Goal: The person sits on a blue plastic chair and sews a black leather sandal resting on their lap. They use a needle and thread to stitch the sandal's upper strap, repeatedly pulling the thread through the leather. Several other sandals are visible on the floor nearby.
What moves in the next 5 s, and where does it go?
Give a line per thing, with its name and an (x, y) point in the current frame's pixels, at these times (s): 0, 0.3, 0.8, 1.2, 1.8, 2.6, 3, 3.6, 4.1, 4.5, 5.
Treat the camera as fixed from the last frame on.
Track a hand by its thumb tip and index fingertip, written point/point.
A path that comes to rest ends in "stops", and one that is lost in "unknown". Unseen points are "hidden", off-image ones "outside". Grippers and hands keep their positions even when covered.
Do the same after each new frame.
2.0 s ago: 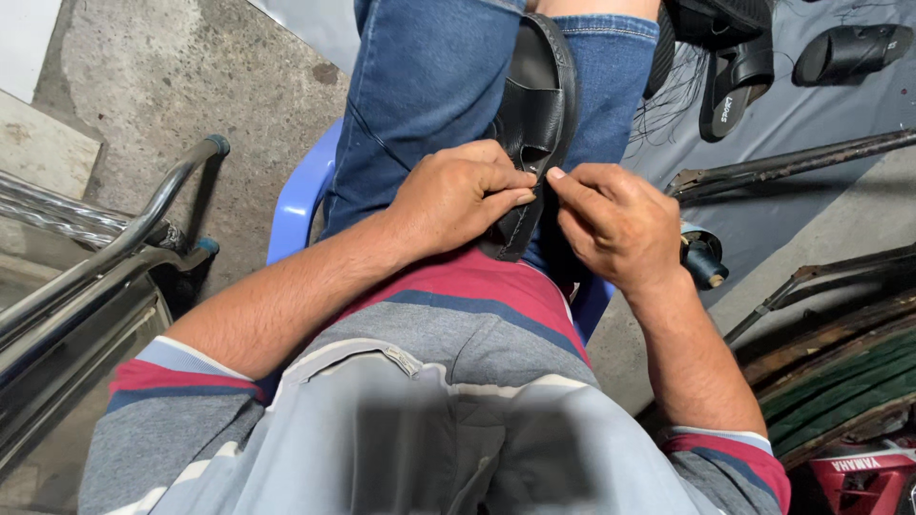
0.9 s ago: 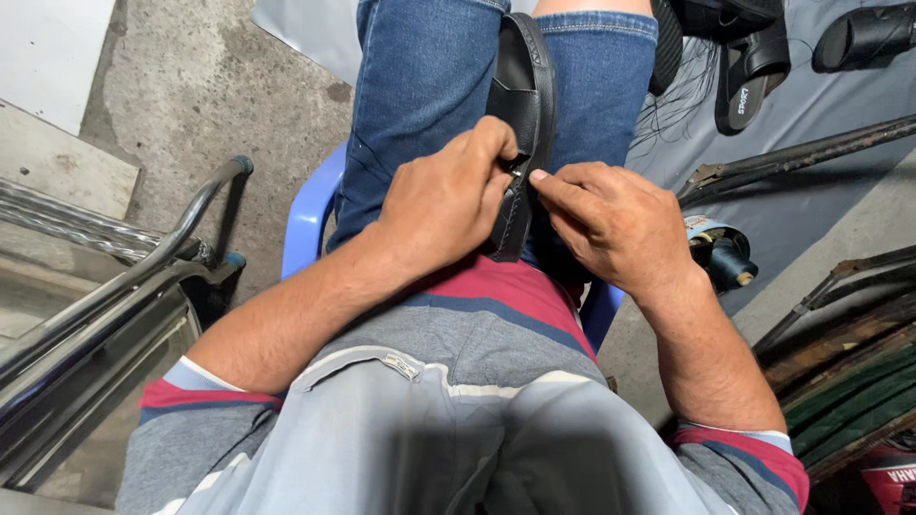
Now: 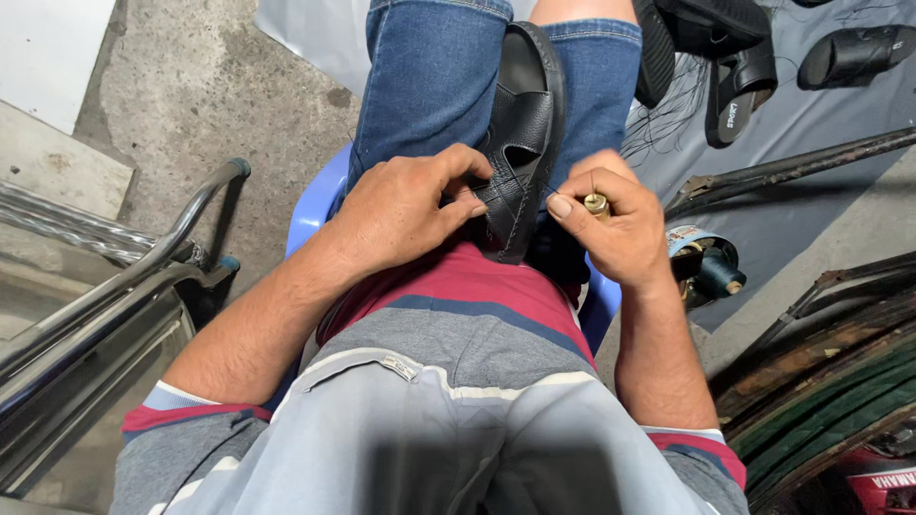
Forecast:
brass-handled stitching awl: (594, 203) (550, 206) (573, 198) (591, 192) (600, 197) (563, 186) (544, 181) (539, 179) (540, 178) hidden hidden
thin black sewing thread: hidden (510, 170) (568, 183) (550, 184) hidden hidden hidden hidden hidden hidden hidden
left hand: (475, 206)/(486, 174) (494, 221)/(506, 178) (444, 192)/(467, 164) (457, 228)/(467, 229) (521, 192)/(525, 169) (122, 26)/(86, 8) (529, 199)/(522, 173) (526, 187)/(517, 183) (526, 188)/(521, 181) (533, 188)/(533, 185) (533, 192)/(532, 179)
right hand: (555, 199)/(557, 197) (530, 197)/(518, 187) unknown

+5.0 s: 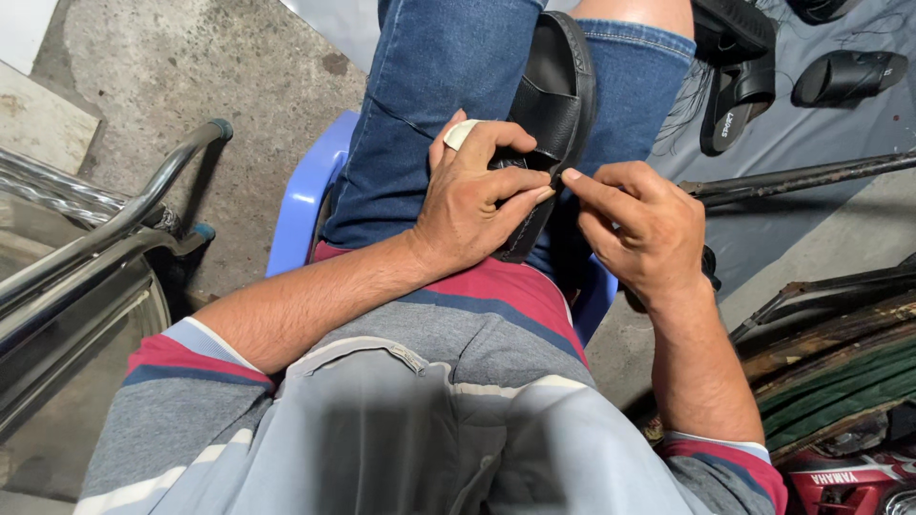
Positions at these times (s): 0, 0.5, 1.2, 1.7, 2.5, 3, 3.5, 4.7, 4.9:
brass-handled stitching awl: hidden hidden hidden hidden (625, 209) (548, 206) hidden (622, 198) (619, 225)
thin black sewing thread: hidden hidden hidden hidden (532, 173) (510, 185) (576, 183) hidden hidden
left hand: (548, 193)/(548, 180) (545, 193)/(548, 179) (518, 227)/(525, 223) (531, 185)/(542, 148) (498, 190)/(505, 154) (501, 218)/(521, 170) (477, 183)/(470, 179) (516, 175)/(538, 158) (523, 209)/(545, 162)
right hand: (591, 194)/(568, 181) (576, 191)/(564, 182) (583, 197)/(569, 183) (573, 196)/(563, 183) (583, 198)/(587, 190) (531, 197)/(522, 184) (844, 151)/(878, 112) (582, 181)/(577, 173) (573, 217)/(573, 215)

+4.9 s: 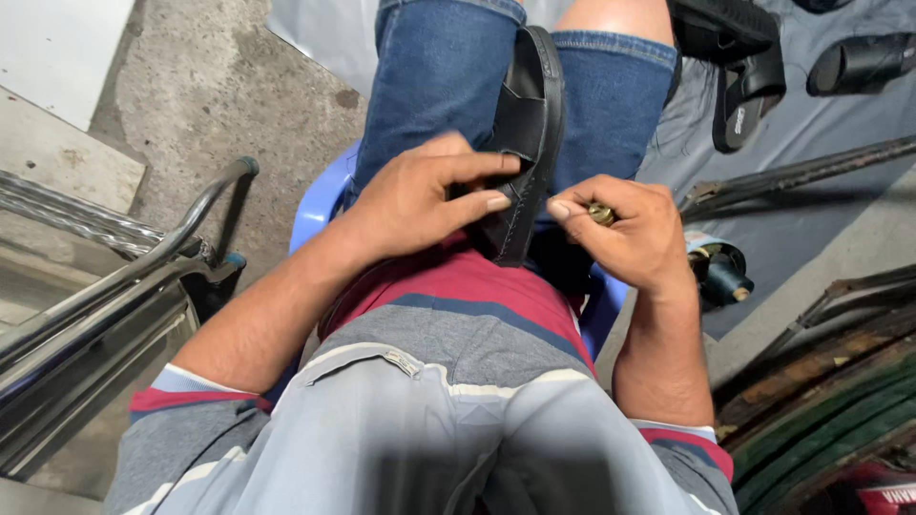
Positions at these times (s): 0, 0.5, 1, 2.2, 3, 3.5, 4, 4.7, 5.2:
brass-handled stitching awl: (598, 212) hidden hidden hidden hidden hidden hidden (616, 190) (539, 206)
thin black sewing thread: hidden hidden hidden hidden hidden hidden hidden (558, 173) (499, 173)
left hand: (504, 203)/(521, 158) (110, 30)/(81, 8) (524, 183)/(521, 168) (528, 183)/(529, 178) (518, 182)/(520, 177) (515, 194)/(524, 194) (505, 174)/(511, 146) (490, 170)/(490, 133) (480, 212)/(487, 159)
right hand: (553, 208)/(553, 206) (609, 189)/(595, 150) (577, 196)/(549, 164) (568, 191)/(549, 162) (559, 182)/(546, 173) (561, 191)/(546, 159) (557, 184)/(545, 163) (578, 190)/(581, 164) (521, 199)/(510, 185)

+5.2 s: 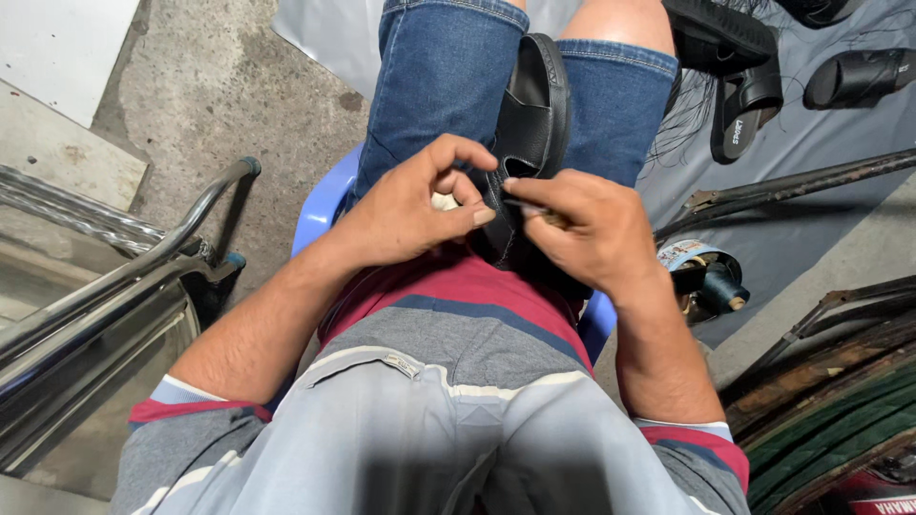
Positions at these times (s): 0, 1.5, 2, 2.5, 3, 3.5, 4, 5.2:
brass-handled stitching awl: (541, 213) (614, 191) (585, 234) (552, 175) (551, 171) hidden hidden hidden
thin black sewing thread: (502, 180) (550, 171) hidden hidden hidden hidden hidden hidden
left hand: (483, 218)/(491, 167) (516, 176)/(528, 162) (470, 174)/(481, 175) (464, 158)/(462, 134) (527, 188)/(527, 175) (533, 187)/(538, 176) (526, 186)/(534, 177) (519, 193)/(534, 181)
right hand: (524, 207)/(513, 192) (571, 173)/(564, 163) (552, 242)/(545, 203) (592, 203)/(563, 170) (588, 199)/(558, 166) (580, 201)/(560, 166) (576, 186)/(551, 175) (579, 181)/(560, 173)

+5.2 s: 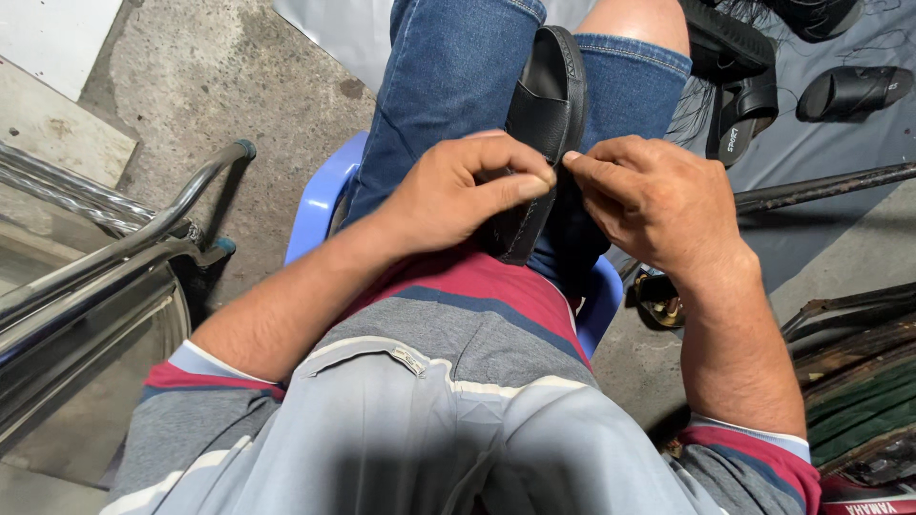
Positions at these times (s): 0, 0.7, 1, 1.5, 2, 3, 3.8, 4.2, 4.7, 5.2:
black leather sandal: (544, 137) (553, 138) (549, 141) (540, 149) (537, 148) (535, 147) (549, 147) (545, 141) (544, 152) (545, 157)
brass-handled stitching awl: hidden hidden hidden (642, 199) (639, 193) hidden (623, 181) (615, 190) (611, 218) (597, 224)
thin black sewing thread: hidden hidden hidden (579, 170) (576, 175) (703, 157) hidden hidden hidden hidden
left hand: (534, 185)/(549, 173) (536, 177)/(541, 153) (551, 155)/(565, 134) (513, 184)/(512, 148) (481, 192)/(488, 159) (479, 167)/(480, 174) (530, 206)/(520, 135) (518, 156)/(534, 137) (346, 76)/(349, 101) (532, 191)/(542, 121)
right hand: (591, 177)/(573, 168) (580, 178)/(566, 157) (656, 203)/(632, 155) (599, 193)/(613, 157) (591, 187)/(593, 179) unknown

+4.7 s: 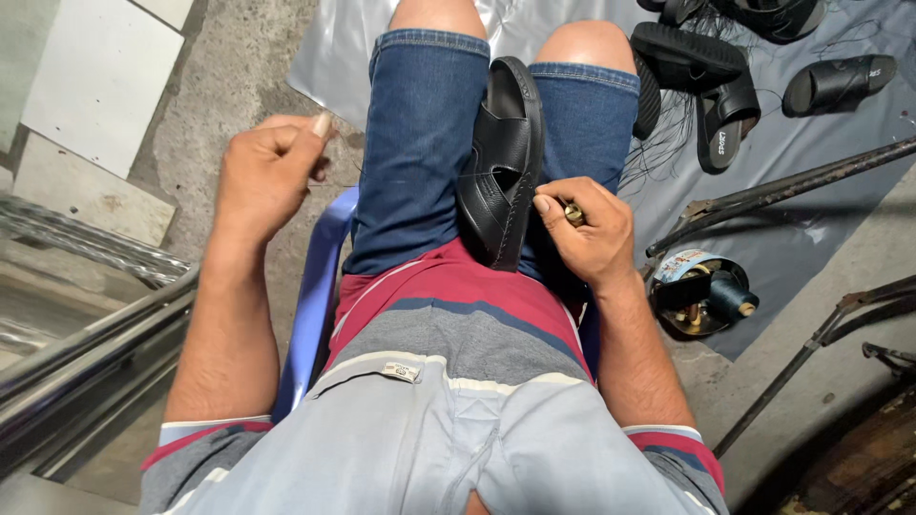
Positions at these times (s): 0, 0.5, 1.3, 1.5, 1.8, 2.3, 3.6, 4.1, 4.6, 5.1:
black leather sandal: (504, 162) (505, 166) (496, 148) (501, 149) (505, 152) (504, 149) (504, 137) (509, 148) stops
brass-handled stitching awl: (571, 212) (562, 220) (555, 196) (563, 197) (544, 217) (626, 161) (580, 170) (578, 178) (585, 179) hidden
left hand: (328, 119)/(334, 140) (497, 196)/(496, 136) (494, 186)/(494, 104) (502, 188)/(504, 106) (506, 192)/(510, 111) (508, 193)/(511, 112) (475, 164)/(499, 163) (514, 180)/(499, 157) (498, 168)/(508, 165) (406, 127)/(405, 109)
right hand: (540, 192)/(535, 188) (540, 199)/(539, 196) (527, 183)/(523, 173) (537, 187)/(527, 178) (524, 204)/(506, 193) (596, 149)/(578, 137) (546, 161)/(546, 157) (541, 162)/(539, 154) (549, 169)/(544, 162) (599, 182)/(581, 153)

